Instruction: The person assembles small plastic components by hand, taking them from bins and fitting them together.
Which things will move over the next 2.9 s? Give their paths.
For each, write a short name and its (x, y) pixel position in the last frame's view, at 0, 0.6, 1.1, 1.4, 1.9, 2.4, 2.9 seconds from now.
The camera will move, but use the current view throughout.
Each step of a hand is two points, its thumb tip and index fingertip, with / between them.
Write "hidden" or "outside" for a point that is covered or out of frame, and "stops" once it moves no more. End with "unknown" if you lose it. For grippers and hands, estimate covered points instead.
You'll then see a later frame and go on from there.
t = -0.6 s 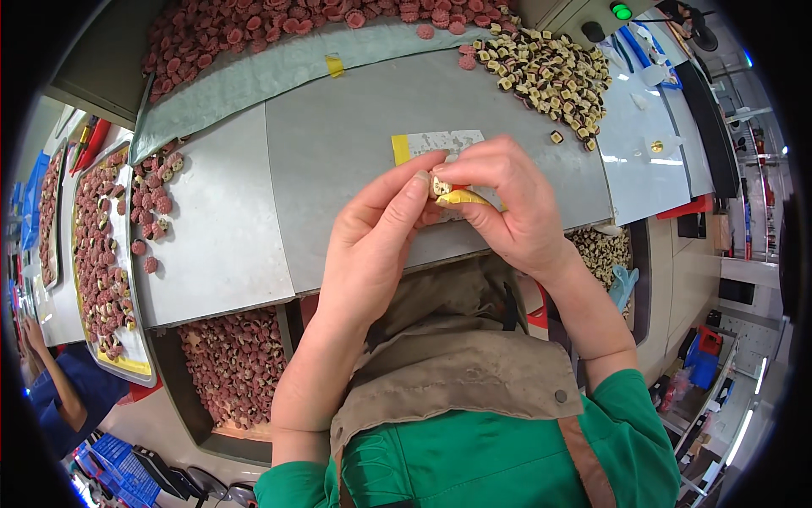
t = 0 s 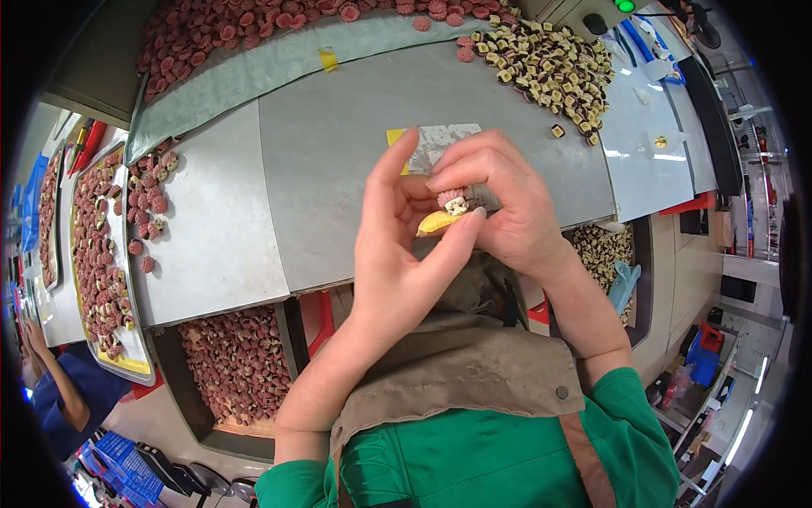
pink cap and cream cube assembly: (453, 202) (425, 207) hidden hidden hidden hidden hidden
pink round plastic cap: (421, 23) (421, 23) (421, 23) (417, 63) (408, 165) (403, 166) (396, 167)
small cream and brown plastic cube: (557, 131) (557, 131) (561, 135) (527, 141) stops
left hand: (464, 215)/(410, 135) (422, 214)/(403, 162) (362, 54)/(364, 32) (430, 39)/(430, 20) (386, 156)/(412, 134) (365, 167)/(393, 136) (371, 168)/(393, 138)
right hand: (432, 219)/(438, 185) (478, 205)/(473, 170) (568, 142)/(571, 126) (523, 155)/(534, 134) (534, 158)/(531, 134) (530, 153)/(528, 135) (536, 169)/(539, 132)

